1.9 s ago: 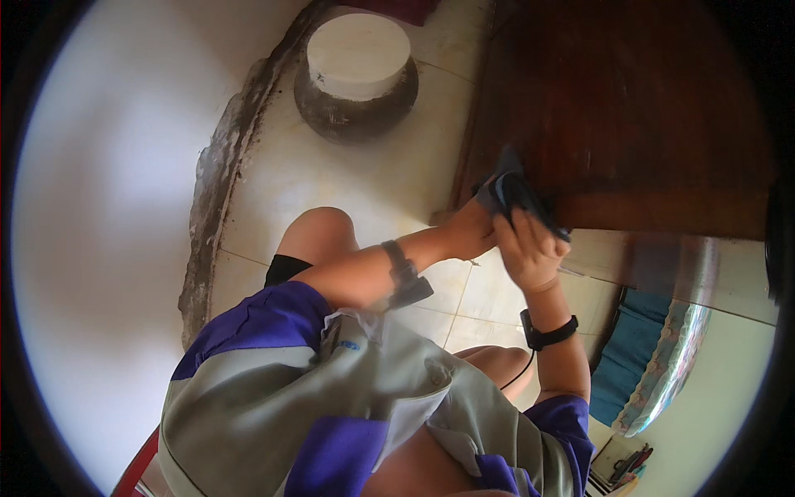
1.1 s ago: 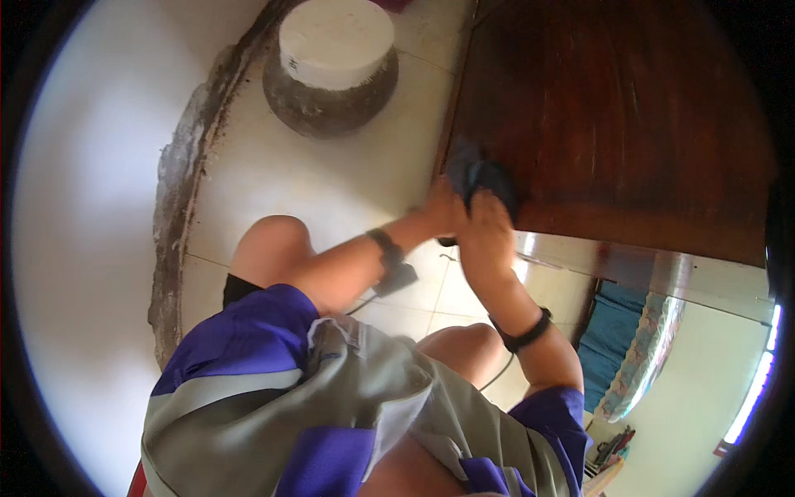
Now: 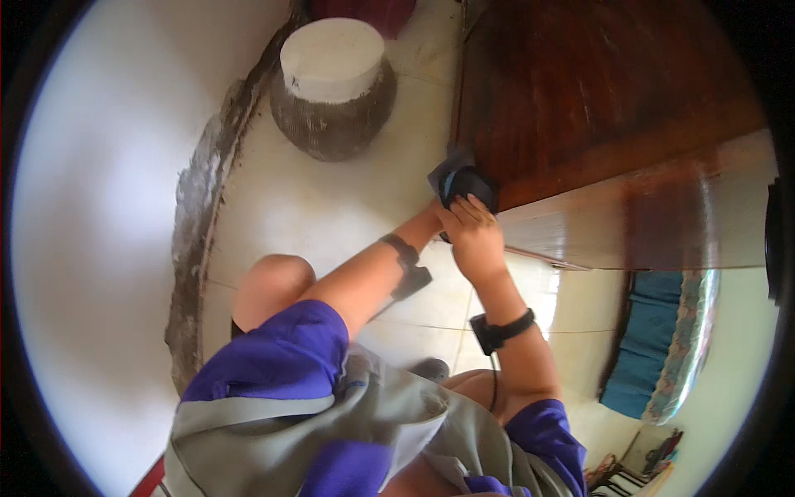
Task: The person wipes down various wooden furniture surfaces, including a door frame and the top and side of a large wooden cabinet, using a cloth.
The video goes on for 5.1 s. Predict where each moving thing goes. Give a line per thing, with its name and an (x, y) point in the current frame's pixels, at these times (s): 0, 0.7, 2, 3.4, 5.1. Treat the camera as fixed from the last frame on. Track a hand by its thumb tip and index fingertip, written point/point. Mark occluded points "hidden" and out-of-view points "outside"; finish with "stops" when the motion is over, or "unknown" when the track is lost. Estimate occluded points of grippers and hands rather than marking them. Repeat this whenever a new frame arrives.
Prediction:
blue-gray cleaning cloth: (462, 181) (510, 212) (536, 223) (562, 212) (517, 162)
left hand: (466, 212)/(468, 197) (517, 231)/(520, 201) (524, 248)/(532, 244) (542, 240)/(567, 230) (506, 169)/(504, 151)
right hand: (453, 223)/(446, 212) (553, 246)/(550, 241) (538, 232)/(552, 232) (558, 235)/(583, 221) (511, 201)/(514, 171)

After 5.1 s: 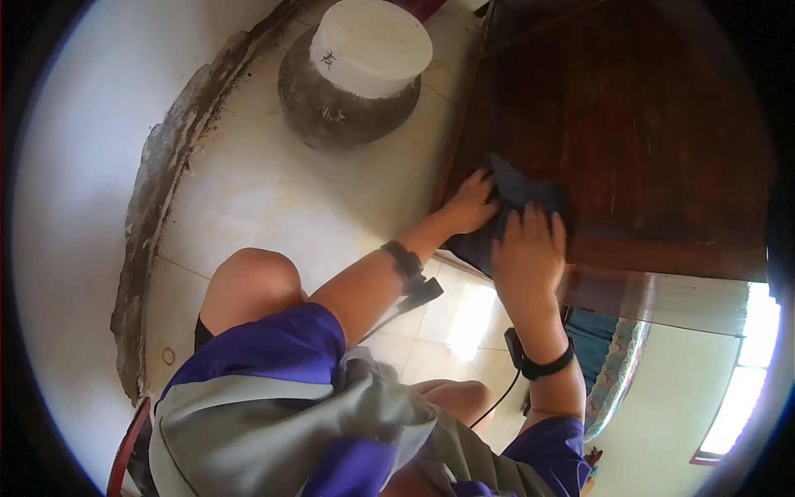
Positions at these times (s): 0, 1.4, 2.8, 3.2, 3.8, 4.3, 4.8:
blue-gray cleaning cloth: (512, 201) (501, 188) (471, 259) (577, 283) (485, 270) (592, 298) (663, 308)
left hand: (496, 203)/(496, 183) (505, 201)/(510, 182) (454, 260)/(461, 245) (546, 294)/(566, 289) (467, 280)/(472, 275) (547, 299)/(558, 299) (676, 336)/(672, 327)
right hand: (503, 239)/(514, 213) (495, 214)/(495, 206) (478, 274)/(479, 272) (571, 286)/(599, 284) (477, 261)/(479, 252) (571, 293)/(601, 294) (644, 293)/(651, 302)

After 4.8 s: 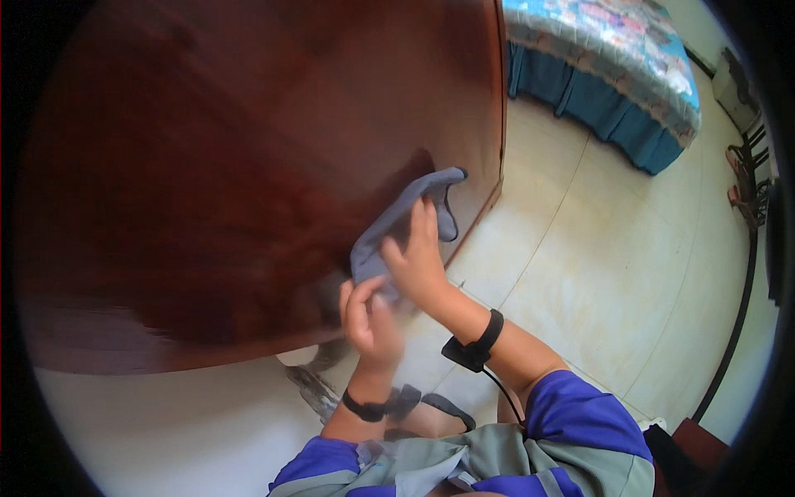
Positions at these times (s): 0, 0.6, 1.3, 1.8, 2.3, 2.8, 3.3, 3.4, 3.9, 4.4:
blue-gray cleaning cloth: (400, 224) outside hidden hidden hidden hidden hidden hidden hidden hidden
left hand: (379, 297)/(382, 282) (144, 69)/(171, 28) unknown
right hand: (391, 241)/(417, 195) outside unknown

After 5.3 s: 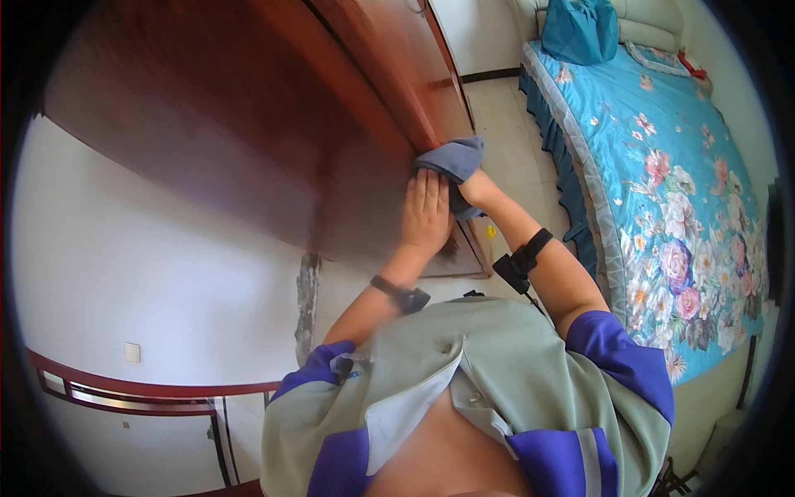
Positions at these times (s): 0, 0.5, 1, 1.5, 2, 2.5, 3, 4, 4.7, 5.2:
blue-gray cleaning cloth: (453, 165) (382, 103) (448, 177) (387, 111) (347, 118) (426, 147) (332, 98) (373, 165) (380, 89) (396, 109)
left hand: (447, 205)/(442, 176) (431, 127)/(387, 92) (459, 214)/(450, 194) (393, 144)/(357, 115) (351, 158)/(316, 139) (419, 179)/(399, 156) (340, 126)/(288, 111) (375, 177)/(342, 166) (411, 116)/(364, 78) (416, 147)/(407, 120)
right hand: (445, 166)/(434, 153) (395, 100)/(395, 65) (444, 181)/(453, 146) (389, 127)/(367, 102) (358, 135)/(358, 121) (432, 164)/(428, 141) (353, 102)/(330, 75) (386, 178)/(373, 174) (432, 102)/(421, 74) (413, 91)/(412, 52)

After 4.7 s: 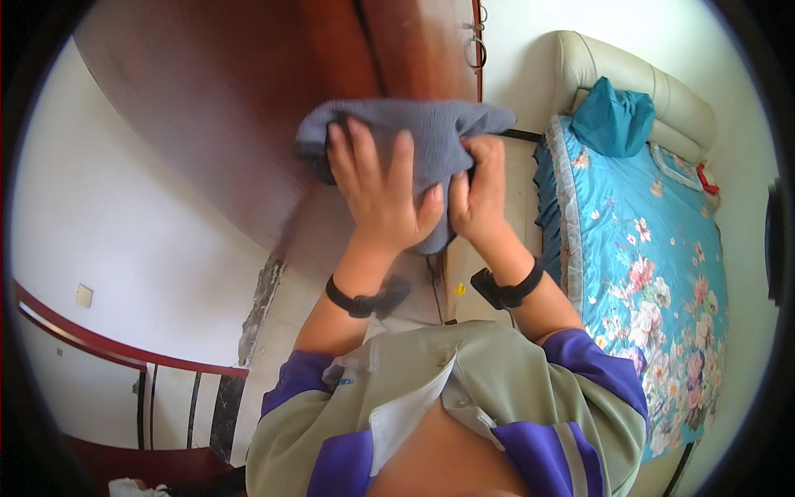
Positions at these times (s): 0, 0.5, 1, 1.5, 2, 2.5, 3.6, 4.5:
blue-gray cleaning cloth: (416, 143) (422, 164) (447, 117) (448, 192) (414, 222) (357, 205) (211, 357) (174, 446)
left hand: (438, 185)/(407, 130) (427, 210)/(429, 181) (455, 177)/(448, 146) (448, 248)/(444, 227) (436, 258)/(422, 238) (382, 236)/(367, 218) (245, 375)/(204, 365) (169, 454)/(166, 440)
right hand: (461, 172)/(463, 140) (445, 151)/(458, 107) (425, 109)/(455, 68) (442, 180)/(443, 149) (408, 261)/(388, 261) (350, 231)/(326, 225) (196, 349)/(196, 338) (178, 442)/(165, 441)

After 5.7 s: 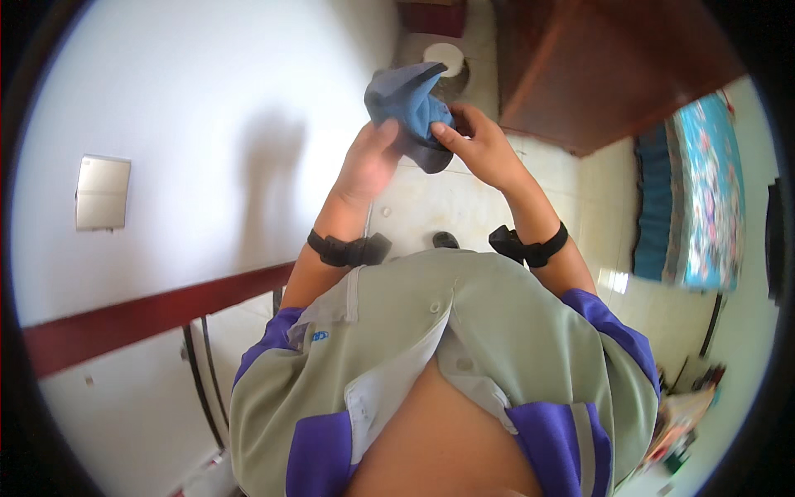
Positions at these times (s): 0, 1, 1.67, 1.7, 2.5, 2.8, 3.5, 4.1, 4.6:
blue-gray cleaning cloth: (412, 109) (502, 228) (472, 218) (469, 216) (142, 262) (169, 245) (206, 221) (135, 217) (141, 215)
left hand: (393, 120)/(419, 101) (448, 192)/(461, 163) (393, 157)/(399, 167) (389, 161)/(394, 172) (117, 298)/(91, 276) (190, 246)/(164, 229) (240, 219)/(212, 199) (146, 220)/(120, 195) (157, 223)/(137, 214)
right hand: (434, 129)/(444, 111) (599, 253)/(604, 231) (563, 247)/(565, 222) (566, 243)/(569, 219) (247, 181)/(226, 131) (197, 248)/(156, 247) (221, 255)/(188, 253) (162, 240)/(132, 235) (158, 225)/(134, 236)

